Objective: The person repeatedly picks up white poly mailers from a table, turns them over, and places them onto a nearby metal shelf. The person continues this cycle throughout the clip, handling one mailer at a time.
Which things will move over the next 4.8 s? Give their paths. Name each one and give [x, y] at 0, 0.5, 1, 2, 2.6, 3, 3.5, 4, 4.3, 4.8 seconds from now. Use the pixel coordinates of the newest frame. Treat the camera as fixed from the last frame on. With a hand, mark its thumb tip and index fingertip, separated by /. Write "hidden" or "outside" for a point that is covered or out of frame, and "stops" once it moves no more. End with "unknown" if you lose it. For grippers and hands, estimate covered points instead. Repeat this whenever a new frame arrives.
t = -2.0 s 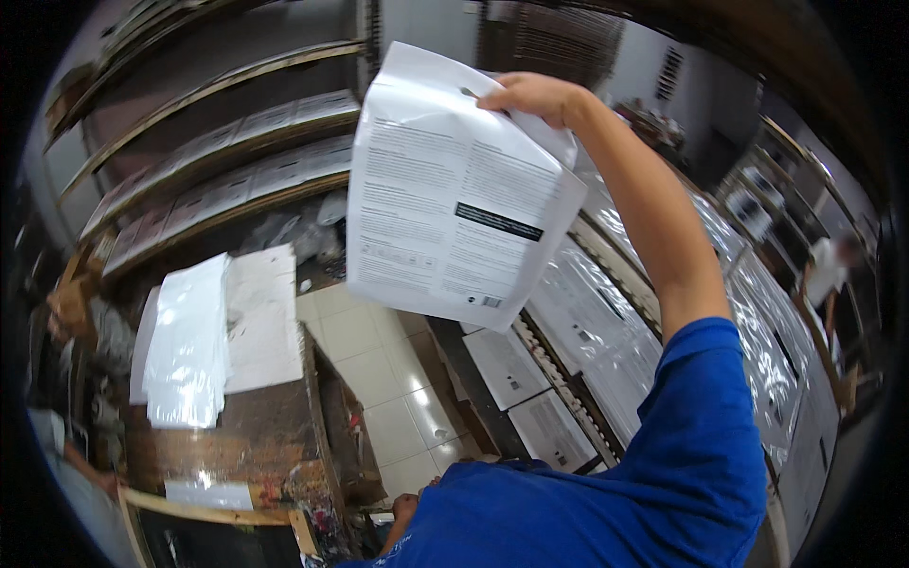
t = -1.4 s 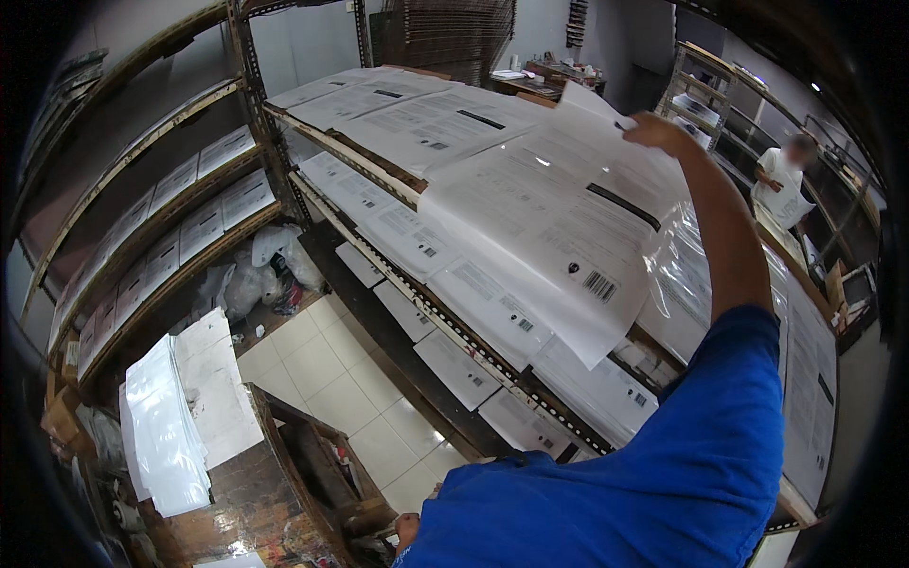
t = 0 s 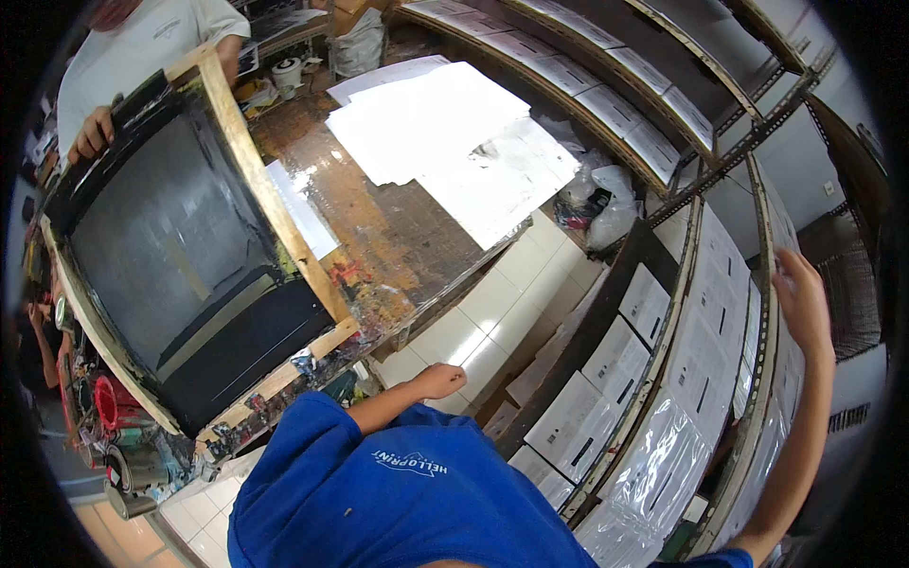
white printed poly mailer: [291, 213] [291, 213] [291, 213] [423, 199] [451, 234] [454, 240] [459, 244] [461, 244] [465, 238] [477, 218]
left hand: [464, 383]/[461, 382] [456, 340]/[456, 337] [455, 279]/[453, 274] [510, 237]/[496, 214] [529, 284]/[529, 268] [533, 296]/[533, 283] [534, 300]/[534, 288] [535, 302]/[536, 287] [541, 303]/[542, 284] [467, 304]/[468, 291]
right hand: [779, 279]/[782, 252] [534, 301]/[535, 308] [545, 370]/[545, 372] [554, 373]/[551, 375] [545, 249]/[524, 258] [520, 253]/[517, 252] [520, 256]/[518, 254] [521, 256]/[520, 254] [522, 251]/[520, 248] [539, 216]/[535, 213]

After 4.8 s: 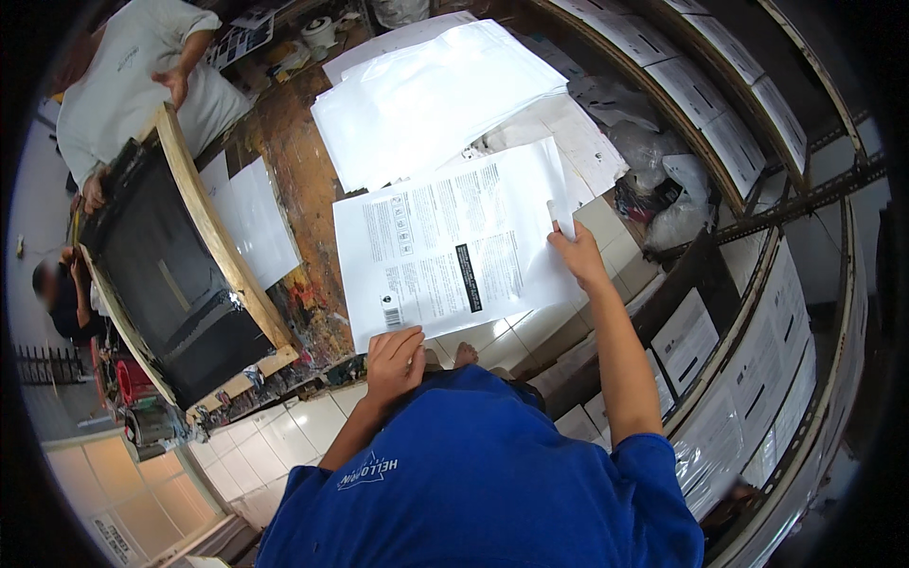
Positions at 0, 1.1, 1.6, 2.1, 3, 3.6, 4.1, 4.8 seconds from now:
white printed poly mailer: [452, 244] [526, 254] [504, 421] hidden hidden hidden hidden outside
left hand: [419, 349]/[420, 336] [400, 354]/[404, 334] [401, 350]/[403, 334] [432, 396]/[442, 394] [366, 417]/[365, 416] [358, 423]/[356, 422] [362, 408]/[354, 405] [359, 410]/[351, 406]
right hand: [553, 236]/[551, 229] [649, 252]/[652, 237] [696, 346]/[709, 311] outside unknown

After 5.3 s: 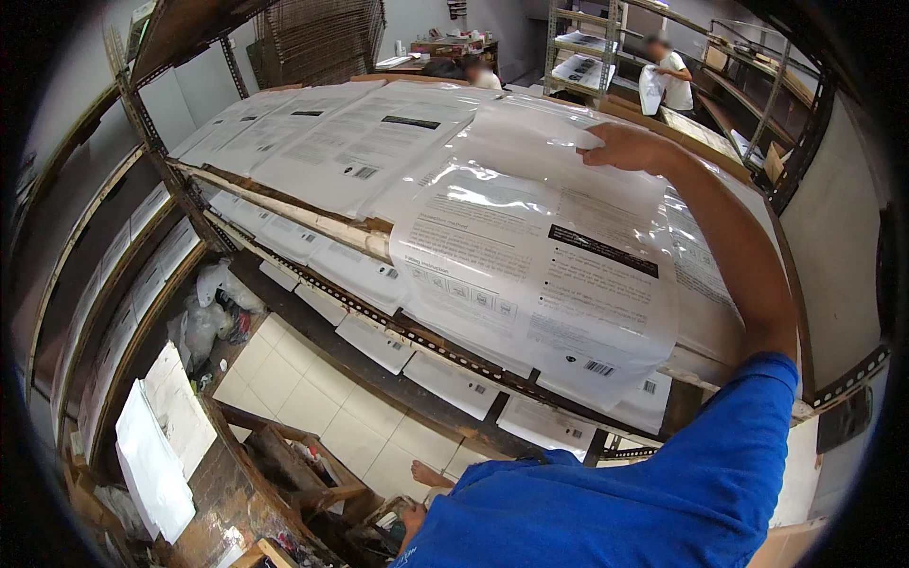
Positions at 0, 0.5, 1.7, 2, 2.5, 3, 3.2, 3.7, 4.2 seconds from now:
white printed poly mailer: [537, 241] [535, 230] [538, 222] [540, 204] [545, 181] [541, 191] [545, 192] [539, 196] [541, 181]
left hand: [420, 506]/[425, 514] [415, 497]/[418, 500] [415, 498]/[418, 505] [411, 495]/[413, 503] [412, 489]/[415, 495] [416, 493]/[419, 497] [421, 495]/[425, 497] stops
right hand: [579, 157]/[580, 145] [575, 161]/[572, 149] [588, 123]/[587, 109] [596, 96]/[595, 80] [605, 72]/[603, 55] [606, 75]/[603, 59] [607, 81]/[605, 67] [598, 98]/[595, 83] [596, 101]/[592, 87]

